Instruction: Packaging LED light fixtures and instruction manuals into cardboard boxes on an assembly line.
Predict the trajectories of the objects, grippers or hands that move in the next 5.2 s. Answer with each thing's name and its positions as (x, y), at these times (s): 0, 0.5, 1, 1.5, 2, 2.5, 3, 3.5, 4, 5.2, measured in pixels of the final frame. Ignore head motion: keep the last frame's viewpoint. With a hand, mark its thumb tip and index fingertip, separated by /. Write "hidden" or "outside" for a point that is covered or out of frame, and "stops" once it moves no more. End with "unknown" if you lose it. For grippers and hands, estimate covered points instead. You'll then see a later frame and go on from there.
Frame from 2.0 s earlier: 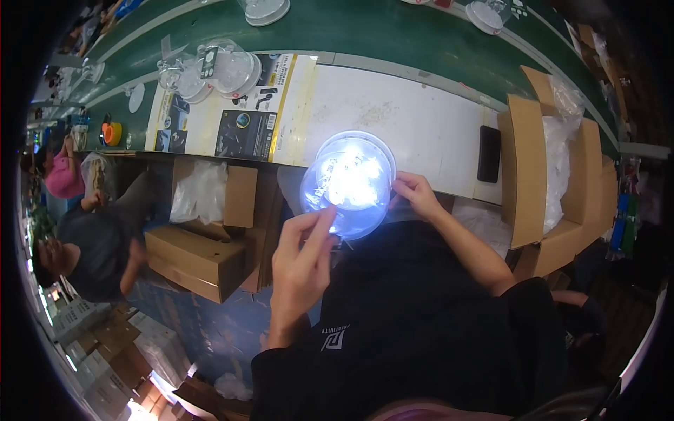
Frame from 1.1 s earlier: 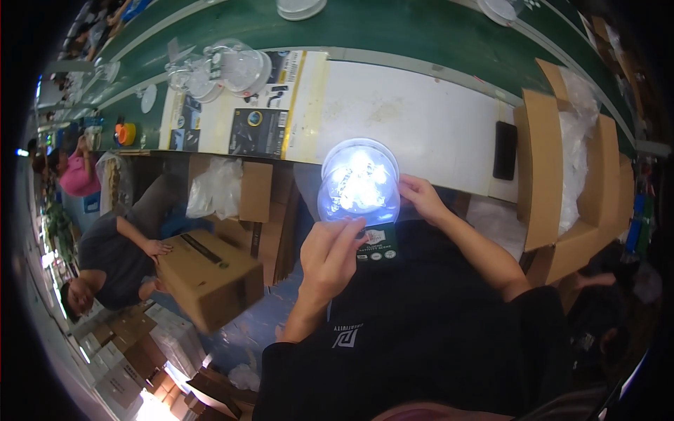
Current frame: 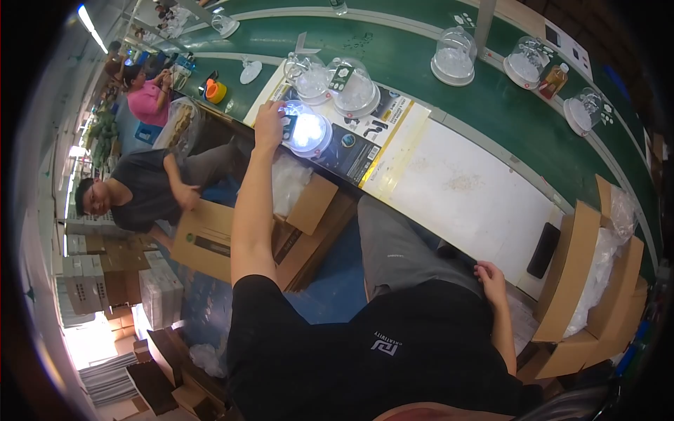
clear dome LED lamp with white base: (303, 129) (312, 118) (292, 114) (265, 108) (308, 113) (306, 116) (301, 116) (306, 120) stops
clear dome LED lamp with white base: (454, 57) (454, 57) (454, 57) (454, 57) (454, 57) (542, 90) (548, 82) (488, 202) (484, 215) (512, 222)
left hand: (280, 114)/(284, 104) (289, 106)/(291, 97) (255, 100)/(256, 93) (230, 97)/(230, 91) (271, 100)/(274, 92) (269, 107)/(271, 98) (275, 108)/(272, 95) (442, 209)/(459, 204) (441, 242)/(442, 220) (489, 267)/(504, 249)
right hand: (479, 267)/(477, 263) (481, 263)/(479, 259) (482, 246)/(481, 243) (489, 246)/(486, 243) (550, 126)/(555, 117) (539, 82)/(539, 79) (573, 110)/(567, 98) (549, 219)/(548, 205) (554, 233)/(550, 215) (567, 249)/(566, 235)

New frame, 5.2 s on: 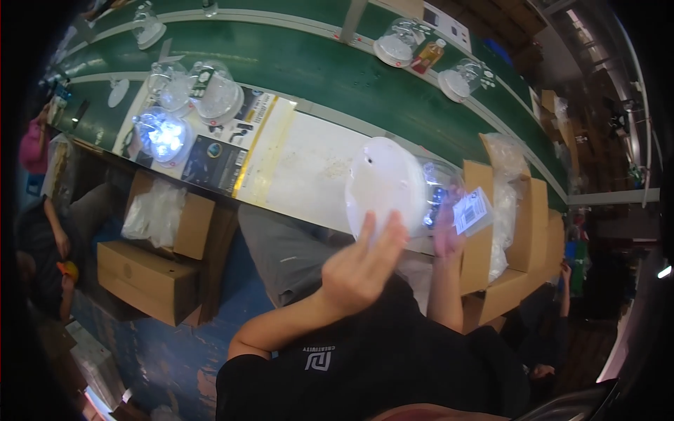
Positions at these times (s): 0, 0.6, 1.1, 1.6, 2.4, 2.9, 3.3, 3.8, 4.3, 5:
clear dome LED lamp with white base: (403, 192) (337, 183) (333, 176) (340, 173) (348, 170) (302, 168) (218, 146) (207, 146) (211, 147) (204, 145)
left hand: (388, 245)/(399, 222) (301, 210)/(299, 194) (329, 191)/(318, 166) (334, 193)/(325, 170) (355, 176)/(357, 159) (284, 153)/(282, 139) (209, 130)/(206, 119) (194, 125)/(188, 118) (171, 140)/(161, 133) (241, 174)/(235, 156)
right hand: (466, 205)/(461, 192) (363, 170)/(355, 162) (344, 167)/(338, 155) (350, 176)/(349, 161) (396, 243)/(395, 239) (390, 241)/(389, 236) (389, 242)/(390, 239) (386, 244)/(386, 240) (386, 243)/(386, 240) (374, 237)/(374, 234)

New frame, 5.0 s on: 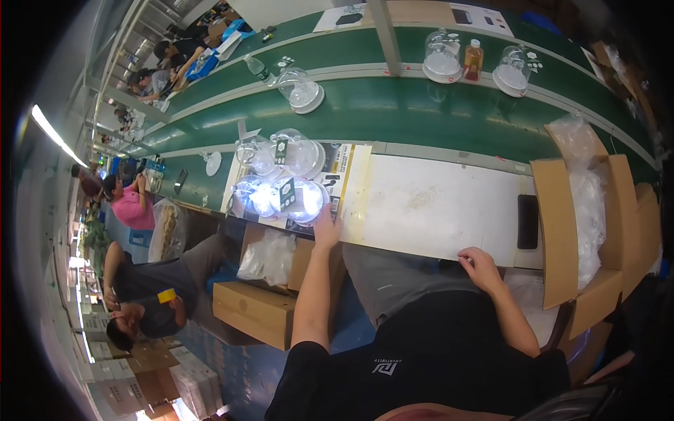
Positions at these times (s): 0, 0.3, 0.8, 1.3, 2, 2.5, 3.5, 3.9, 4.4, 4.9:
clear dome LED lamp with white base: (301, 91) (301, 91) (301, 91) (301, 91) (301, 91) (301, 91) (385, 81) (384, 86) (368, 146) (307, 305)
left hand: (338, 218)/(330, 204) (329, 217)/(320, 205) (414, 405)/(437, 402) (446, 398)/(427, 403) (435, 364)/(431, 353) (368, 232)/(351, 223) (372, 239)/(350, 222) (371, 237)/(348, 221) (384, 220)/(365, 210) (380, 254)/(382, 244)
right hand: (462, 259)/(462, 256) (468, 260)/(468, 258) (461, 264)/(461, 262) (462, 266)/(462, 262) (464, 266)/(464, 262) (448, 234)/(447, 230) (384, 64)/(385, 55) (396, 68)/(408, 58) (408, 95)/(407, 86) (389, 217)/(387, 203)

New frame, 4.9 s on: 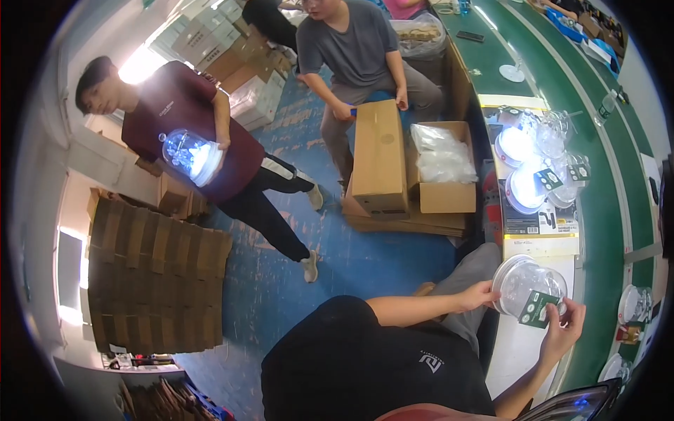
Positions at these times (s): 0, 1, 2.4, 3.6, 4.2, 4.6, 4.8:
clear dome LED lamp with white base: (531, 292) (524, 292) (554, 356) (551, 350) (549, 328) (554, 328) (556, 331)
left hand: (501, 291)/(507, 289) (461, 296)/(467, 288) (491, 306)/(499, 302) (489, 295)/(494, 292) (491, 281)/(498, 289) (505, 291)/(515, 301) unknown
right hand: (552, 307)/(563, 302) (525, 325)/(537, 316) (514, 383)/(534, 379) (511, 384)/(537, 378) (539, 343)/(554, 339) (573, 268)/(585, 276) (571, 262)/(583, 269)

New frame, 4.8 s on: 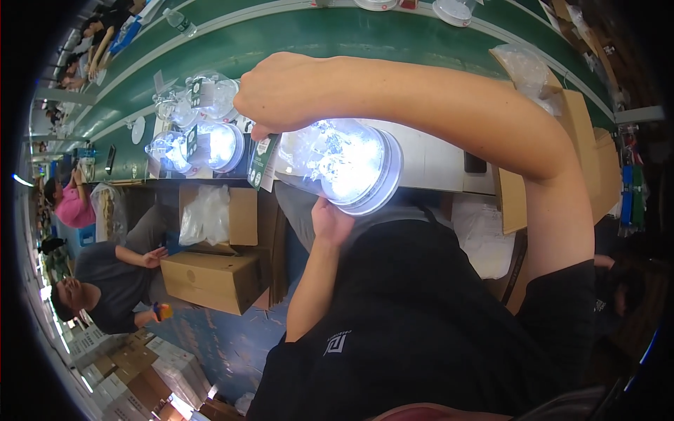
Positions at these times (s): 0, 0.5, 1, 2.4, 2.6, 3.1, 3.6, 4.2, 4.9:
clear dome LED lamp with white base: (339, 162) (334, 149) (394, 154) (368, 156) (379, 153) (415, 121) (425, 117) stops
right hand: (258, 138)/(275, 111) (365, 126)/(347, 109) (444, 153)/(438, 140) (409, 144)/(406, 126) (410, 140)/(406, 123) (440, 111)/(437, 99) (445, 105)/(446, 95) (448, 110)/(448, 92) (428, 218)/(430, 214)

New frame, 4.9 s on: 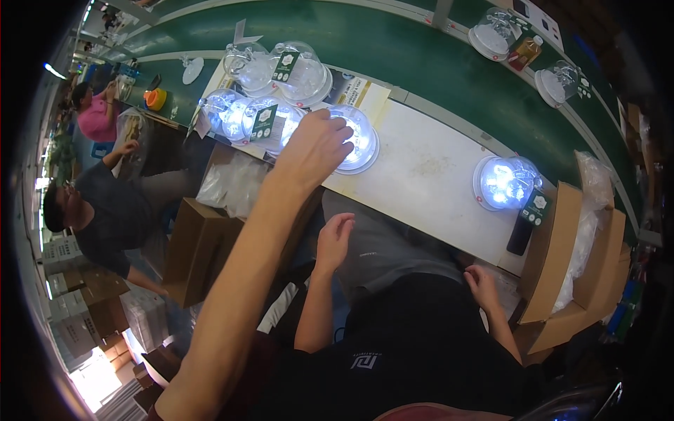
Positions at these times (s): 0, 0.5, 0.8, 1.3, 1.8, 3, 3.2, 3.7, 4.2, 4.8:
left hand: (349, 220)/(352, 215) (354, 224)/(356, 219) (363, 228)/(363, 223) (358, 224)/(358, 217) (356, 227)/(355, 221) (362, 230)/(347, 209) stops

